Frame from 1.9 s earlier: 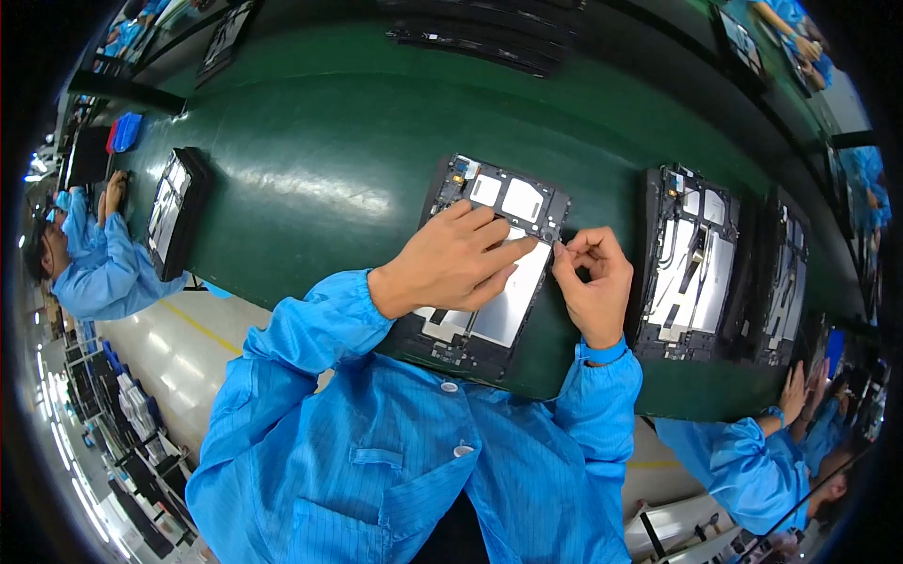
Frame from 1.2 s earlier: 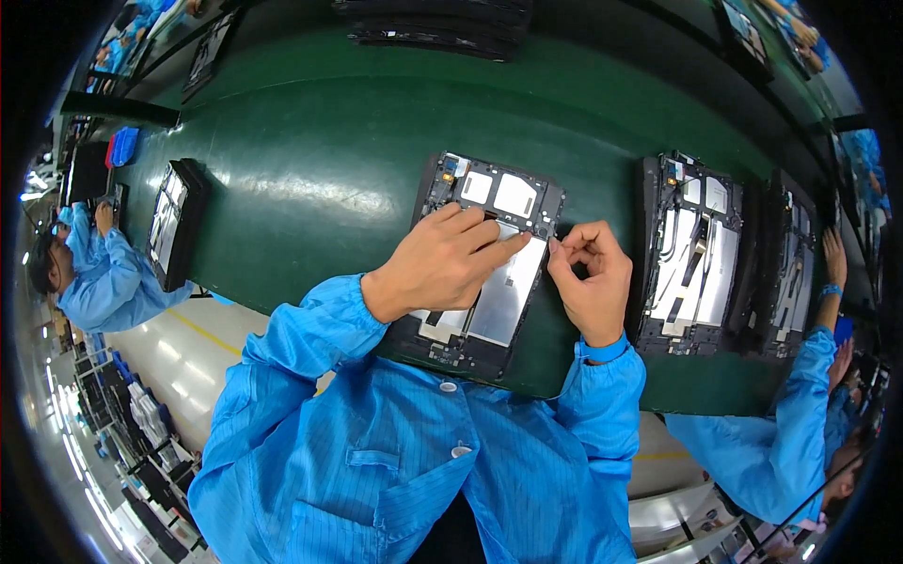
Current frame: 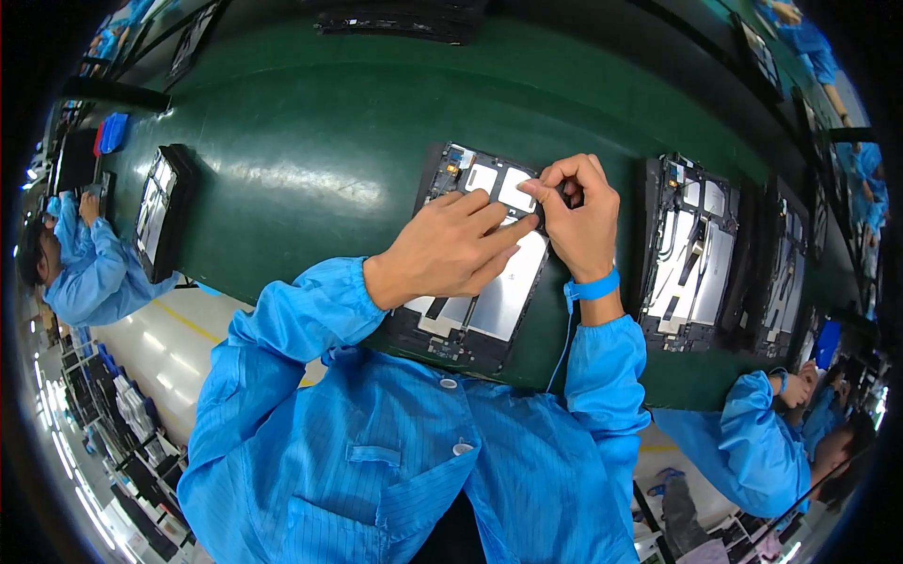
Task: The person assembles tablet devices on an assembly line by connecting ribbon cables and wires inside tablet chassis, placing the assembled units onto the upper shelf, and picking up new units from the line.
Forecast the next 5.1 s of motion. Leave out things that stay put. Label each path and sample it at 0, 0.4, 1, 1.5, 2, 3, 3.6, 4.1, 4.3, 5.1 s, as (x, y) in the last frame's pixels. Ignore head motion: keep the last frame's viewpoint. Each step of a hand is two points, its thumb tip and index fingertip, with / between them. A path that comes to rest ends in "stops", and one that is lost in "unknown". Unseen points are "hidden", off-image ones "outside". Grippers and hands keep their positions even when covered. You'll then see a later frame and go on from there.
left hand: (504, 250)/(533, 218) (511, 245)/(532, 223) (506, 244)/(520, 228) (507, 244)/(533, 227) (422, 202)/(440, 191) (401, 302)/(413, 283) (414, 273)/(418, 254) (412, 267)/(421, 247) (409, 267)/(420, 248) (421, 243)/(429, 229)
right hand: (531, 183)/(548, 184) (524, 179)/(541, 180) (538, 237)/(553, 176) (542, 239)/(553, 178) (550, 214)/(563, 169) (463, 262)/(446, 256) (467, 227)/(455, 223) (464, 224)/(457, 221) (459, 225)/(455, 221) (458, 199)/(460, 197)

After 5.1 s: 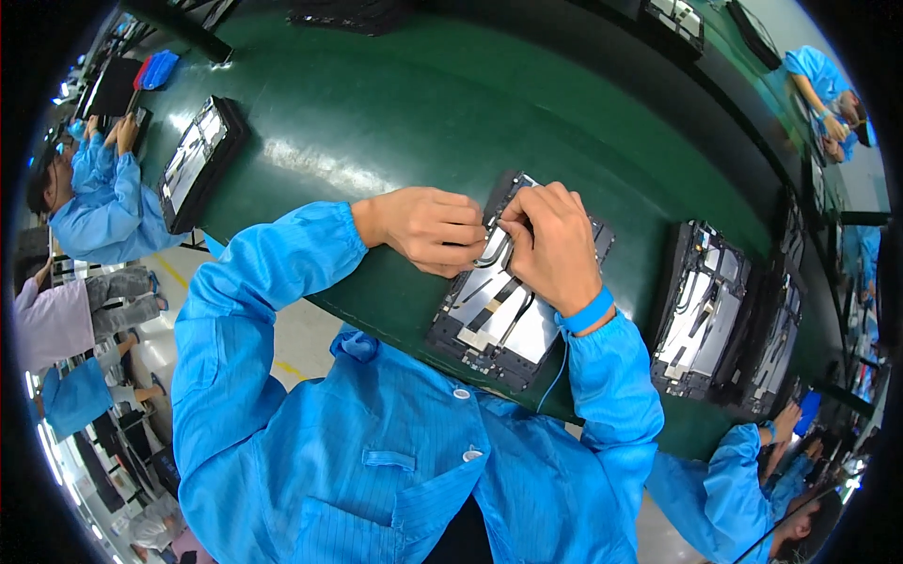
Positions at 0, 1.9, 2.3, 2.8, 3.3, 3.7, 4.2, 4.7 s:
open tablet chassis with ribbon cables: (519, 282) (519, 282) (519, 282) (519, 282) (519, 282) (519, 282) (518, 287) (556, 218)
left hand: (467, 258)/(480, 247) (472, 251)/(499, 218) (471, 251)/(494, 225) (478, 252)/(487, 235) (478, 251)/(489, 231) (478, 248)/(499, 217) (486, 263)/(506, 218) (490, 294)/(530, 263)
right hand: (513, 226)/(517, 224) (522, 209)/(536, 188) (520, 205)/(540, 189) (518, 201)/(539, 192) (519, 203)/(539, 189) (519, 205)/(538, 188) (527, 212)/(536, 192) (631, 342)/(657, 319)

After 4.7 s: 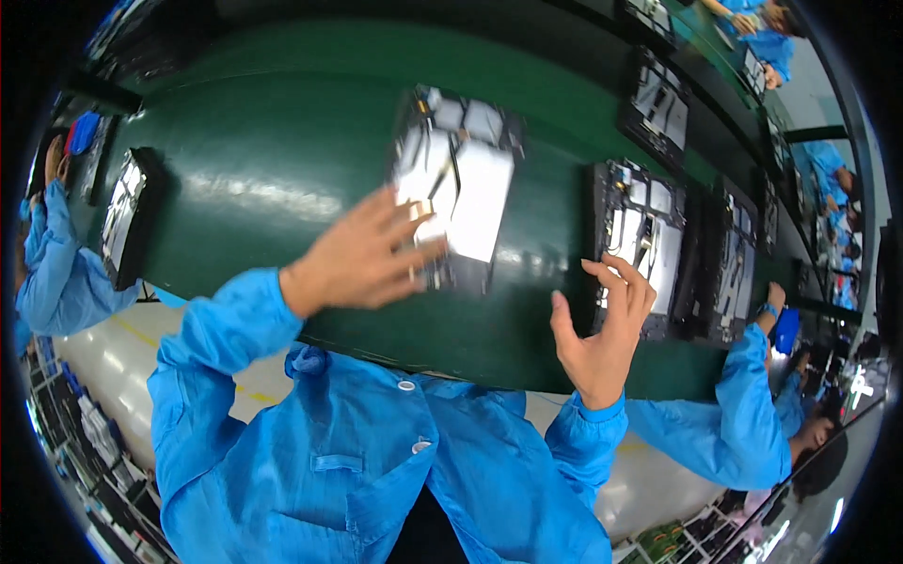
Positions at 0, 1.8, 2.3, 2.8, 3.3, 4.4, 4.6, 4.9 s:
open tablet chassis with ribbon cables: (454, 188) (278, 26) stops
open tablet chassis with ribbon cables: (639, 248) (419, 283) stops
left hand: (414, 279)/(444, 239) (384, 224)/(370, 201) (393, 232)/(380, 193) (393, 234)/(380, 194) (392, 231)/(382, 191) (398, 227)/(387, 189) stops
right hand: (569, 297)/(590, 267) (446, 217)/(449, 210) (452, 211)/(451, 208) (450, 208)/(451, 204) (450, 221)/(455, 217) (449, 209)/(442, 195) (454, 226)/(445, 209) (450, 246)/(445, 227)

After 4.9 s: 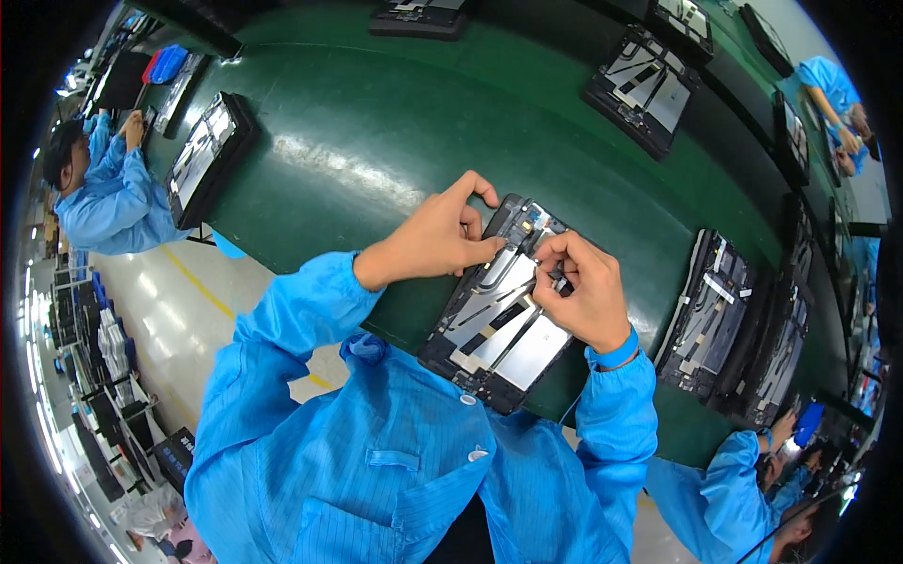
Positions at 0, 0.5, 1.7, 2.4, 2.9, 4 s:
left hand: (500, 249)/(490, 209) (490, 263)/(505, 250) (490, 272)/(504, 250) (499, 284)/(511, 262) (506, 295)/(537, 292) (534, 320)/(558, 303)
right hand: (544, 275)/(544, 256) (547, 282)/(558, 266) (546, 298)/(558, 287) (582, 299)/(598, 300) (585, 299)/(602, 299) (583, 312)/(600, 305)

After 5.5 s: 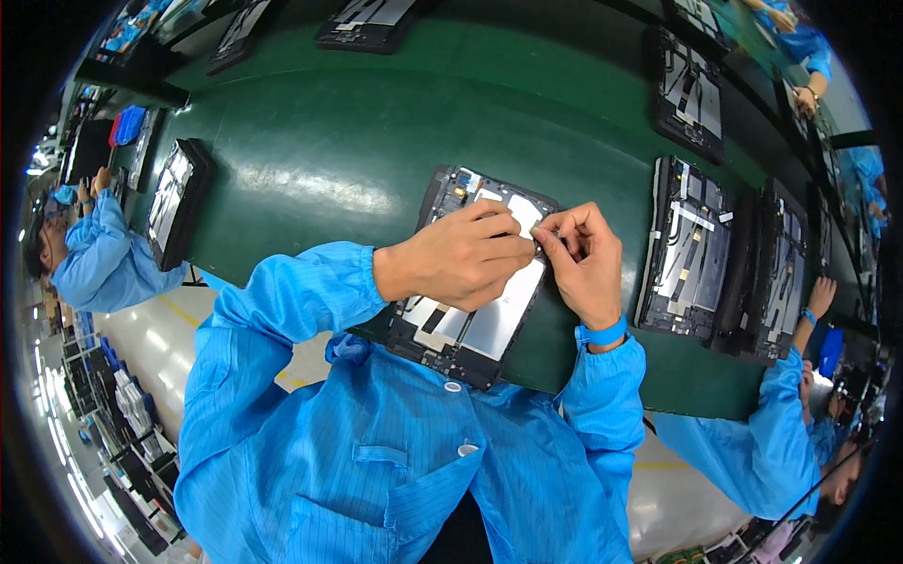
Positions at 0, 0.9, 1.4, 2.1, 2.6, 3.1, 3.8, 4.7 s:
left hand: (494, 276)/(527, 257) (495, 276)/(524, 262) (498, 276)/(527, 263) (391, 273)/(407, 262) (394, 316)/(411, 299) (406, 315)/(412, 297) (399, 303)/(410, 287) (406, 282)/(420, 265)
right hand: (538, 233)/(557, 234) (541, 263)/(554, 205) (543, 259)/(557, 205) (509, 256)/(502, 241) (449, 275)/(450, 264) (453, 259)/(452, 253) (457, 247)/(456, 238) (470, 249)/(459, 235)

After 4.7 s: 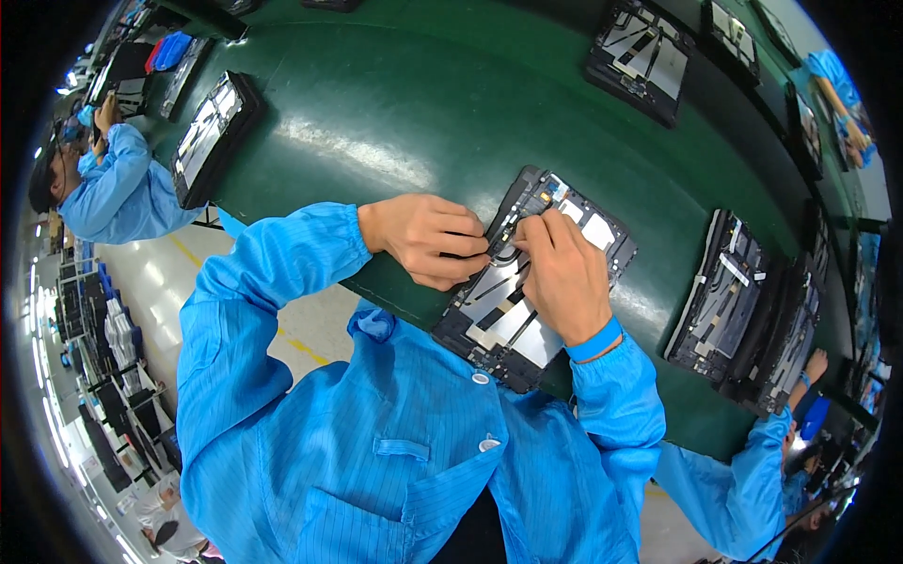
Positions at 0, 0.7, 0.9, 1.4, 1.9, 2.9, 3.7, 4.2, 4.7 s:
open tablet chassis with ribbon cables: (532, 279) (532, 279) (532, 279) (532, 279) (532, 279) (532, 279) (536, 275) (617, 100) (620, 29)
left hand: (462, 272)/(481, 258) (466, 270)/(482, 258) (469, 269)/(483, 257) (469, 262)/(489, 250) (470, 262)/(490, 248) (492, 232)/(522, 213) (478, 291)/(513, 232) (561, 150)/(579, 92) outside
right hand: (532, 254)/(528, 238) (527, 247)/(527, 236) (531, 241)/(531, 232) (531, 231)/(533, 225) (531, 233)/(533, 225) (541, 205)/(557, 202) (593, 238)/(619, 218) (593, 168)/(643, 130) (447, 40)/outside

